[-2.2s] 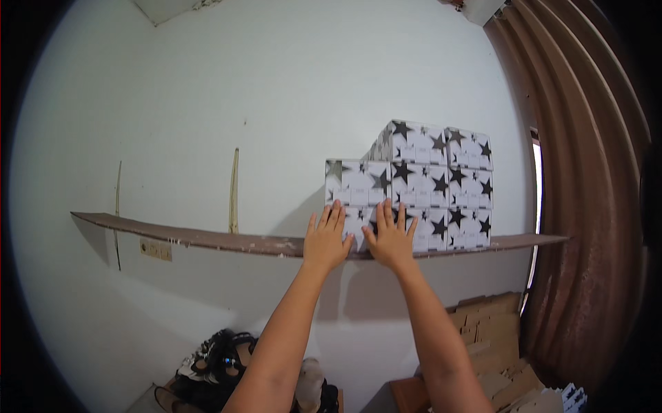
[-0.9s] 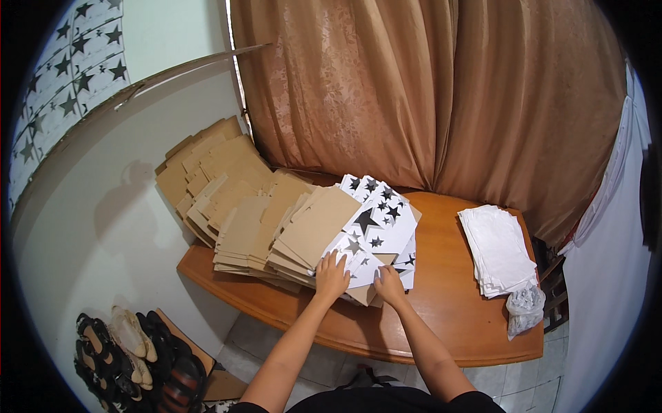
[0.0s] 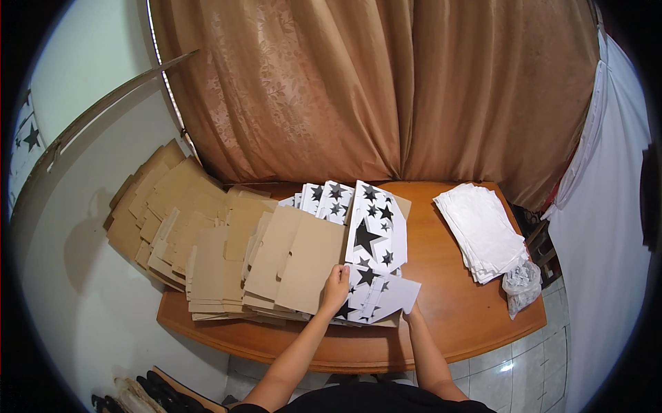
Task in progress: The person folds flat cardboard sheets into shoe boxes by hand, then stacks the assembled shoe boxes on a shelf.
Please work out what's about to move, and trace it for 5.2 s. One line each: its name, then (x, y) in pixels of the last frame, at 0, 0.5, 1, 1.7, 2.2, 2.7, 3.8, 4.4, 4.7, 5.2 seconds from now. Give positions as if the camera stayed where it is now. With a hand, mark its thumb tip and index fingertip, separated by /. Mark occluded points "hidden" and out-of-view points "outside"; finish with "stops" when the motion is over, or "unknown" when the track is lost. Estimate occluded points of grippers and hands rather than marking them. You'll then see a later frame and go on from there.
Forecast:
star-patterned cardboard shoe box: (370, 254) (434, 262) (461, 265) (446, 269) (440, 276) (451, 284) (454, 289) (449, 292) (457, 287) (447, 286)
left hand: (346, 268)/(347, 274) (387, 269)/(407, 267) (422, 303)/(427, 299) (455, 308)/(430, 269) (431, 302)/(408, 283) (435, 324)/(426, 311) (438, 326)/(426, 325) (433, 324)/(422, 319) (438, 321)/(427, 325) (437, 316)/(423, 320)
right hand: (400, 284)/(395, 281) (461, 287)/(457, 283) (495, 272)/(497, 264) (469, 289)/(474, 276) (463, 291)/(467, 284) (467, 288)/(473, 277) (465, 252)/(455, 238) (455, 257)/(447, 240) (475, 248)/(476, 224) (450, 287)/(449, 262)

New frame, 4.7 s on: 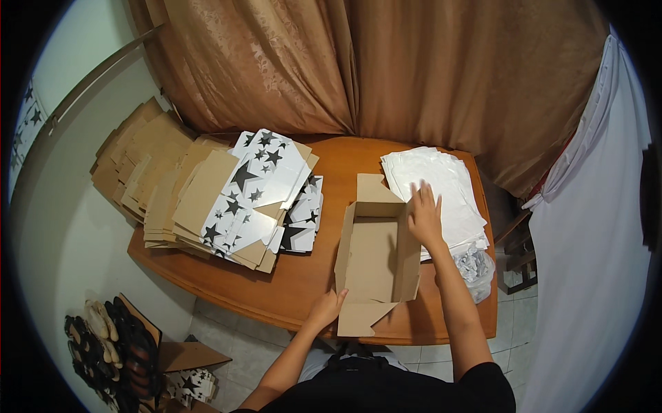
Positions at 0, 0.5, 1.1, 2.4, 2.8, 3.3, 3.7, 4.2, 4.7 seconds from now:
left hand: (345, 289)/(340, 291) (347, 284)/(338, 284) (335, 286)/(340, 271) (362, 274)/(361, 264) (361, 273)/(363, 264) (369, 218)/(372, 196) (372, 192)/(380, 174) (373, 193)/(381, 178) (363, 235)/(365, 233)
right hand: (411, 217)/(413, 188) (374, 256)/(378, 227) (375, 255)/(376, 230) (375, 251)/(383, 224) (372, 252)/(380, 228) (371, 259)/(377, 236) (373, 259)/(378, 236) unknown

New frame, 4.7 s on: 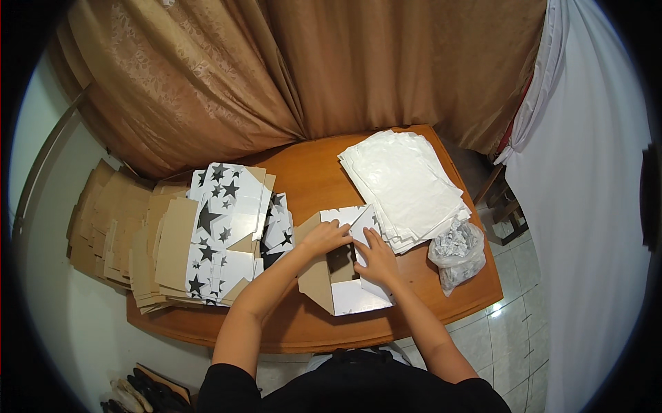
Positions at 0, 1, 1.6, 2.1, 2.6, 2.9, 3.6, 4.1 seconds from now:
star-patterned cardboard shoe box: (352, 260) (348, 267) (348, 275) (366, 302) (361, 300) (361, 299) (363, 297) (345, 238)
left hand: (342, 242)/(343, 239) (334, 250)/(336, 245) (290, 275)/(298, 264) (337, 307)/(317, 309) (347, 322)/(337, 302) (352, 332)/(342, 307) (309, 290)/(307, 283) (267, 235)/(276, 233)
right hand: (357, 265)/(356, 242) (355, 267)/(349, 244) (374, 292)/(370, 260) (408, 285)/(400, 275) (387, 318)/(383, 300) (381, 327)/(380, 303) (417, 272)/(410, 271) (423, 234)/(414, 227)

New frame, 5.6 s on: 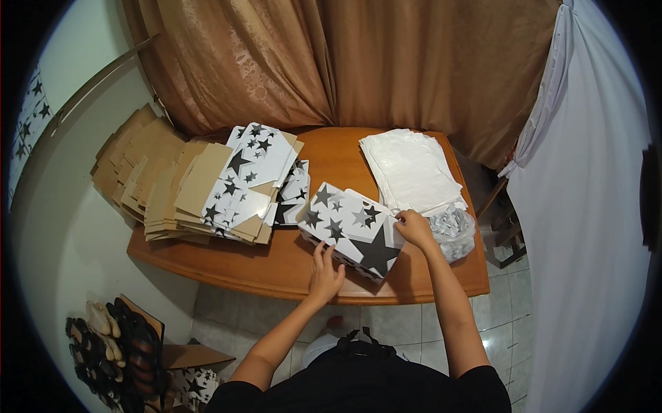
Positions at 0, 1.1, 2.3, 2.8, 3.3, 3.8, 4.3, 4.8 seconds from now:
star-patterned cardboard shoe box: (352, 230) (356, 255) (366, 247) (362, 243) (356, 239) (356, 233) stops
left hand: (342, 266)/(331, 246) (323, 256)/(329, 245) (315, 263)/(309, 256) (312, 263)/(305, 260) (298, 259)/(298, 262) (298, 254)/(297, 255) (300, 251)/(297, 244) (304, 277)/(308, 270)
right hand: (394, 226)/(397, 216) (376, 229)/(376, 225) (329, 285)/(318, 267) (346, 279)/(332, 266) (328, 268)/(325, 264) (324, 284)/(315, 271) (319, 278)/(322, 279) (361, 284)/(360, 271)

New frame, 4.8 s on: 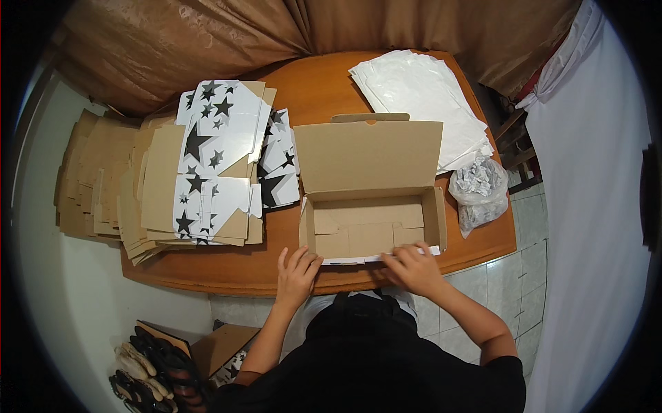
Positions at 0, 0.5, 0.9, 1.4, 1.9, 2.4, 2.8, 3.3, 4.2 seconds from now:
left hand: (316, 269)/(320, 260) (311, 264)/(314, 259) (289, 250)/(284, 237) (295, 237)/(295, 236) (306, 237)/(299, 243) (303, 236)/(300, 242) (303, 235)/(301, 242) (301, 237)/(298, 241) (420, 259)/(414, 253)
right hand: (387, 273)/(385, 257) (423, 260)/(429, 246) (404, 242)/(408, 229) (312, 195)/(310, 189) (304, 188)/(310, 187) (310, 195)/(317, 195) (308, 188)/(316, 188) (325, 189)/(308, 186) (429, 209)/(421, 202)

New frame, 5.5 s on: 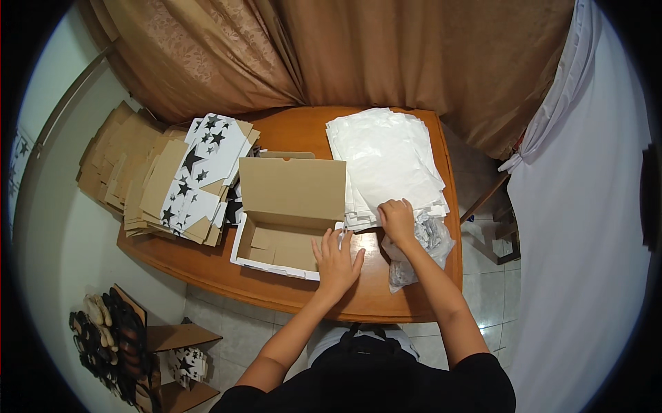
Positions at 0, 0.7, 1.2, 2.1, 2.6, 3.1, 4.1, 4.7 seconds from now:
white tissue paper sheet: (387, 165) (454, 190) (364, 148) (278, 243) (301, 239) (302, 252) (300, 251) (292, 247)
left hand: (362, 253)/(349, 232) (390, 189)/(385, 185) (265, 159)/(265, 149) (228, 248)/(232, 234) (296, 255)/(298, 231) (286, 269)/(295, 236) (278, 249)/(275, 246) (393, 263)/(395, 257)
right hand: (381, 212)/(382, 211) (518, 171)/(519, 166) (490, 196)/(484, 193) (330, 264)/(327, 250) (297, 255)/(299, 230) (315, 275)/(307, 242) (339, 267)/(339, 253) (421, 236)/(424, 228)

